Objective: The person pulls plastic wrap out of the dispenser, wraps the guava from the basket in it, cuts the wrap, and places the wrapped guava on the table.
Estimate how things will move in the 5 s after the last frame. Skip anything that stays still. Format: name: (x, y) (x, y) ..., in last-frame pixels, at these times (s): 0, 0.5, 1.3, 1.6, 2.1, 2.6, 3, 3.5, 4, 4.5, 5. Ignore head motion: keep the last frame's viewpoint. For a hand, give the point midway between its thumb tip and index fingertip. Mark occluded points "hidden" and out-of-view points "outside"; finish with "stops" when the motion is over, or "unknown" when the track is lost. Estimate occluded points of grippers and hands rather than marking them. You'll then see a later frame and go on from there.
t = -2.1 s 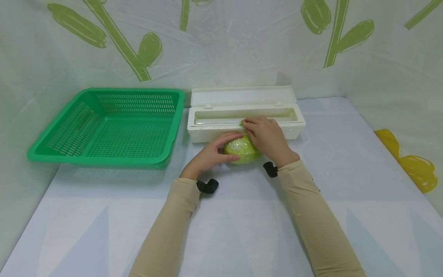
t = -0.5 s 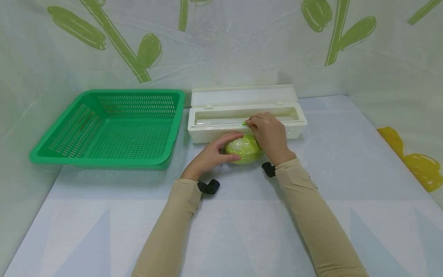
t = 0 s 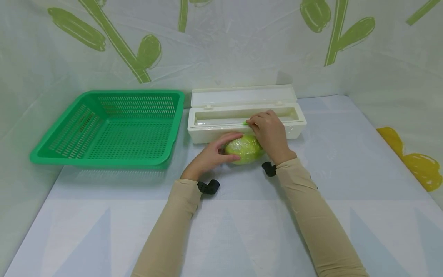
small green sliding cutter tab: (246, 123) (247, 123) (249, 123) (251, 123) (256, 122) (259, 122) (259, 122) (262, 122) (262, 122) (265, 122) (266, 122)
right hand: (247, 123) (248, 123) (250, 123) (252, 122) (258, 122) (260, 122) (262, 123) (263, 123) (265, 123) (267, 123) (269, 122)

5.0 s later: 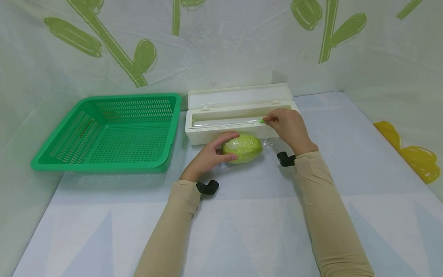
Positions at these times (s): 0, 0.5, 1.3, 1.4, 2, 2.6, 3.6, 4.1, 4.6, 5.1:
right hand: (265, 121) (267, 121) (270, 121) (270, 121) (272, 121) (272, 113) (281, 108) (283, 108) stops

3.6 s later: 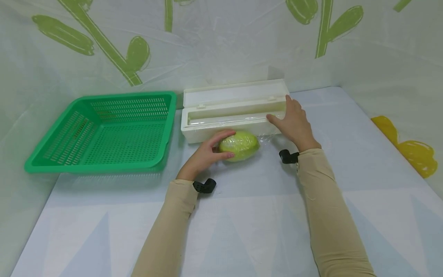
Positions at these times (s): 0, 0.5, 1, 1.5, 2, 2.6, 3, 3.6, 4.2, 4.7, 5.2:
right hand: (277, 105) (280, 104) (281, 103) (283, 104) (285, 102) (287, 102) (288, 102) (290, 102) (292, 102) (293, 104) (293, 106)

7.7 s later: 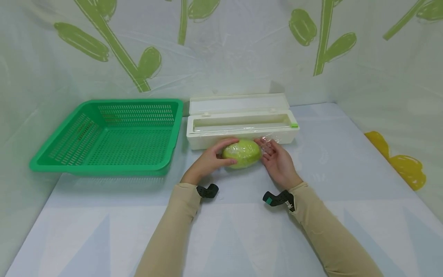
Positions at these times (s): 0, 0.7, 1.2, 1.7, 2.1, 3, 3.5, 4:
right hand: (266, 139) (261, 139) (264, 139) (252, 139) (248, 140) (243, 146) stops

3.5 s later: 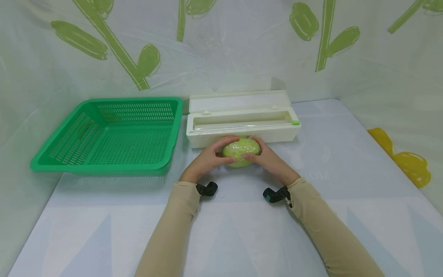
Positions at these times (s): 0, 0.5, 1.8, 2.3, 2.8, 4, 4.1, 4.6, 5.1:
left hand: (236, 149) (237, 149) (236, 150) (239, 154) (238, 153) (236, 151) (236, 150) (220, 145) (205, 148)

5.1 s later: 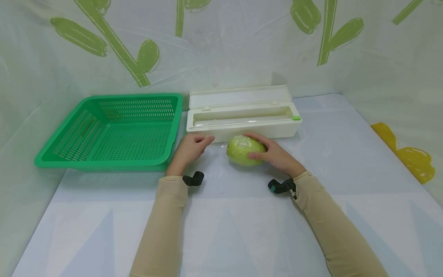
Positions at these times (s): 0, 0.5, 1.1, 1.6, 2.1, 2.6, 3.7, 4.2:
left hand: (206, 144) (212, 145) (220, 148) (224, 153) (231, 135) (235, 134) (223, 124) (229, 135)

